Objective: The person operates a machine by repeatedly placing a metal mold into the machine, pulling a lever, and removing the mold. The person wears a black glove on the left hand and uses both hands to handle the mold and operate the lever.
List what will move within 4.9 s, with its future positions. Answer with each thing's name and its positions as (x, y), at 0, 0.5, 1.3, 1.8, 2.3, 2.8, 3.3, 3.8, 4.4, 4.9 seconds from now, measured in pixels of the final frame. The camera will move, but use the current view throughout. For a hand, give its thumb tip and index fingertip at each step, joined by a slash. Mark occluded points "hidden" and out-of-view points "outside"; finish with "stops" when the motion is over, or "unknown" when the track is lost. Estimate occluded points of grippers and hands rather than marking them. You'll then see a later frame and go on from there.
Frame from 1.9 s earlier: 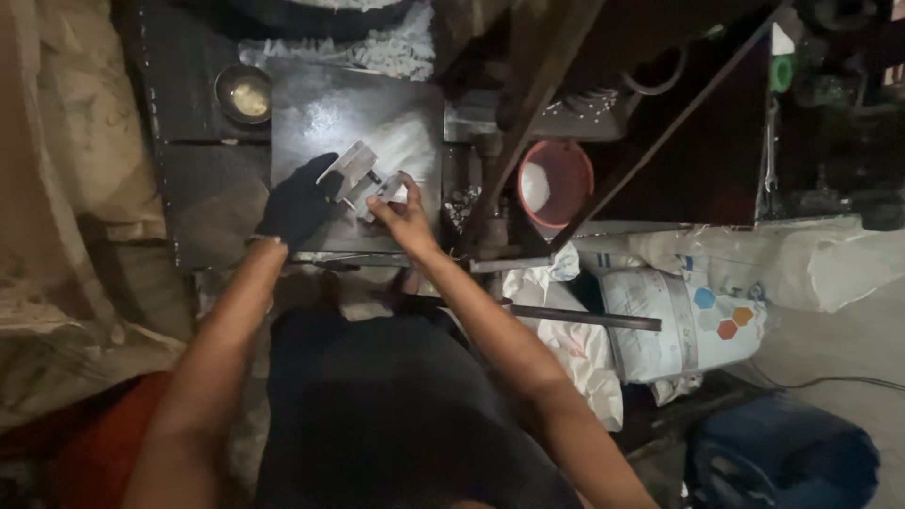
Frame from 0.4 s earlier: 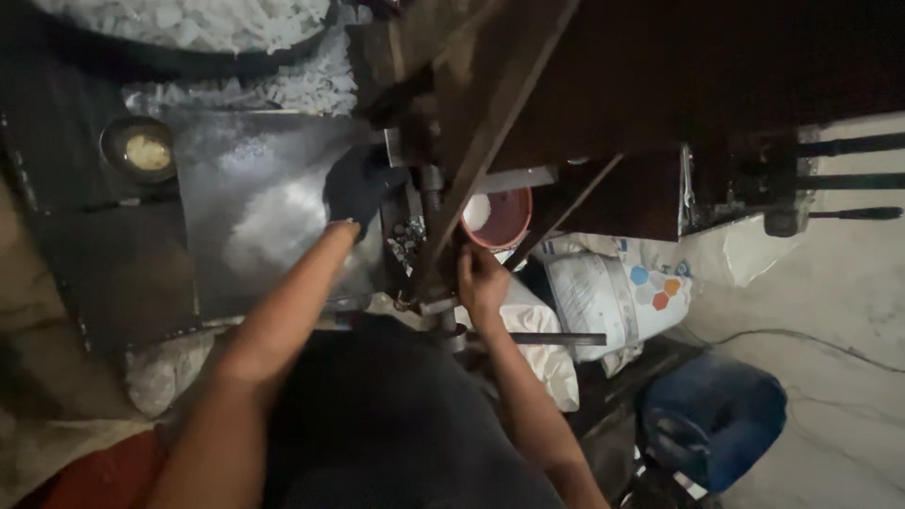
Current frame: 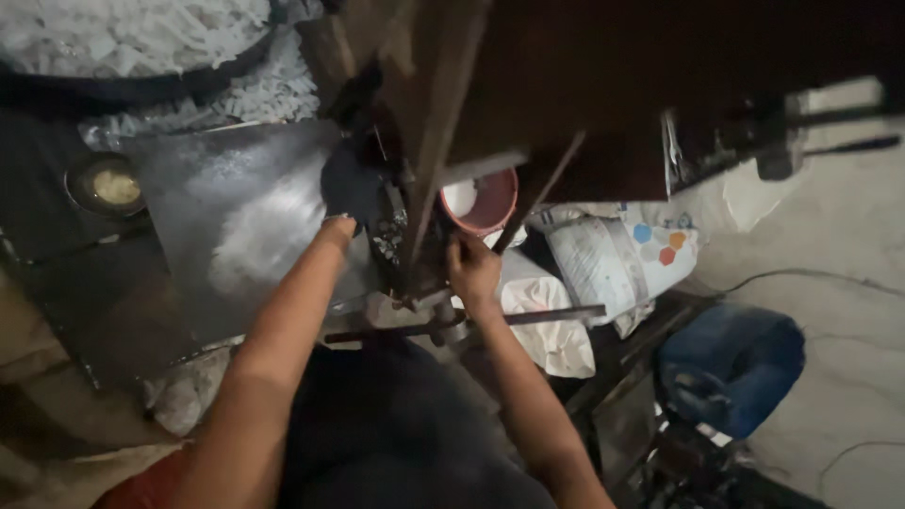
steel crossbar clamp handle: (450, 327) (489, 333) (436, 323) (444, 327) (457, 322) (467, 332) stops
left hand: (387, 169)/(370, 140) (307, 255)/(310, 249) (374, 360)/(362, 348) (369, 368)/(357, 350) (392, 334)/(391, 311) (425, 245)/(430, 244) (430, 248)/(428, 246) (429, 248)/(430, 253) (431, 248)/(436, 258) (428, 246)/(432, 265)
right hand: (455, 242)/(458, 238) (499, 319)/(506, 312) (545, 285)/(521, 275) (580, 248)/(578, 265) (558, 239)/(564, 246) (841, 169)/(854, 162) (877, 65)/(876, 61) (886, 70)/(877, 67) (891, 59)/(865, 83) (885, 66)/(857, 91)

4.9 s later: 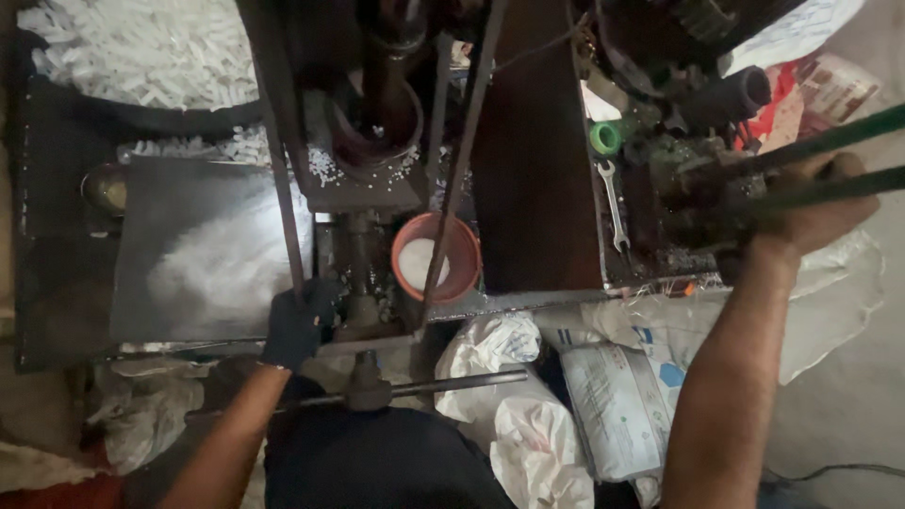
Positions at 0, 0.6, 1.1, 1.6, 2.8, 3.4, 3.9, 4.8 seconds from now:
steel crossbar clamp handle: (368, 393) (368, 393) (373, 396) (393, 395) (366, 384) (371, 383) (381, 383) (381, 383)
black-handled machine lever: (806, 221) (823, 252) (819, 293) hidden hidden hidden (795, 218) (795, 218)
left hand: (326, 283)/(331, 306) (322, 288)/(332, 283) (267, 380)/(268, 366) (270, 416)/(265, 407) (263, 343)/(273, 335) (178, 305)/(145, 283) (233, 161)/(232, 130) (192, 71)/(184, 31)
right hand: (829, 149)/(810, 178) (799, 209)/(799, 231) (839, 261)/(824, 271) (654, 313)/(660, 302) (203, 432)/(201, 425) (294, 329)/(296, 329) (364, 280)/(372, 281) (373, 285)/(381, 288)

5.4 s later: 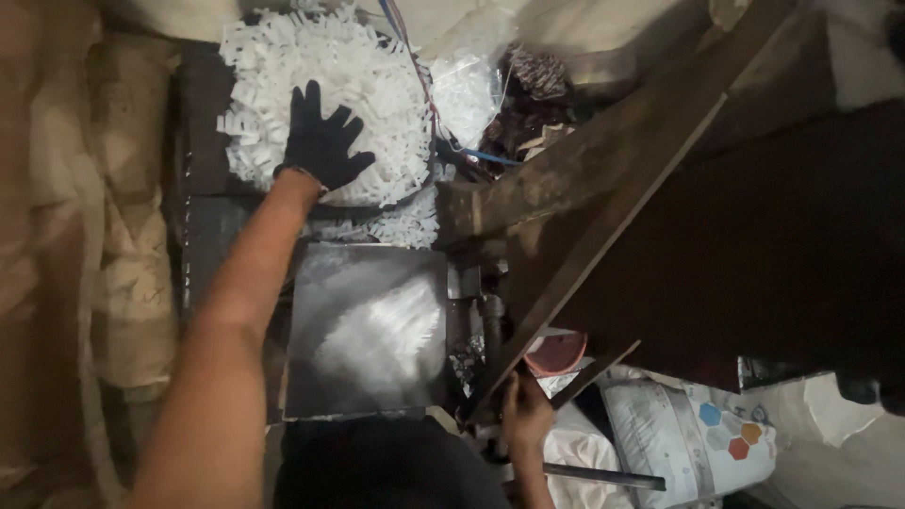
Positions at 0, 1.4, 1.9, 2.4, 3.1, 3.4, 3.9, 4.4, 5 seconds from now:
metal mold: (464, 280) (464, 280) (464, 280) (464, 280) (464, 280) (463, 280) (461, 279) (370, 344) (379, 354)
left hand: (368, 158)/(356, 120) (326, 207)/(324, 180) (357, 175)/(341, 125) (368, 165)/(348, 113) (400, 372)/(407, 369) (450, 303)/(444, 284) (455, 292)/(442, 268) (344, 362)/(329, 339) (329, 411)/(333, 388)
right hand: (515, 376)/(517, 373) (512, 373)/(516, 371) (512, 374)/(513, 378) (514, 375)/(516, 373) (529, 330)/(523, 326) (526, 291)/(517, 289) (505, 296)/(500, 296) (433, 423)/(435, 401) (362, 387)/(416, 337)

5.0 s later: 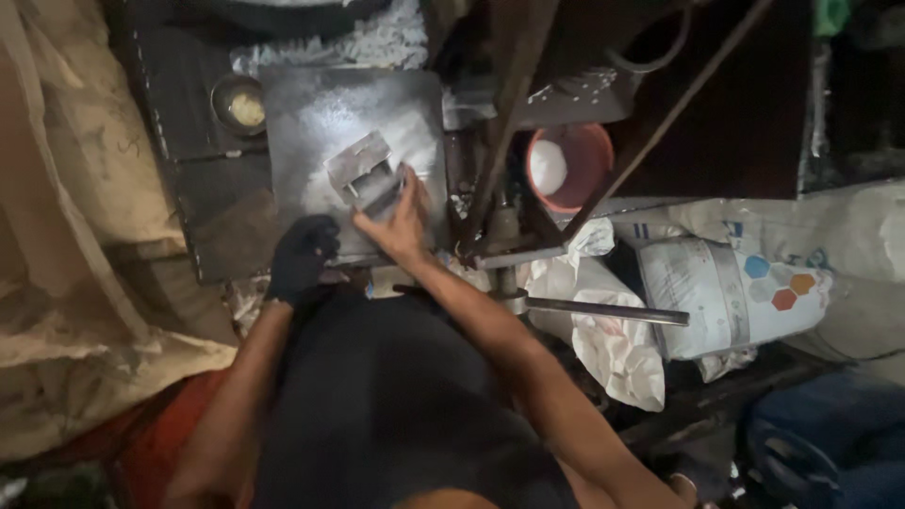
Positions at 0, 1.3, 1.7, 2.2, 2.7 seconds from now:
metal mold: (366, 174) hidden (368, 183) (388, 202) (406, 186)
left hand: (327, 239)/(329, 219) (440, 122)/(430, 114) (376, 222)/(354, 143) (381, 173)/(388, 173) (420, 217)/(414, 140)
right hand: (356, 214)/(409, 162) (532, 207)/(536, 201) (524, 206)/(528, 205) (523, 203)/(528, 200) (518, 203)/(523, 199)

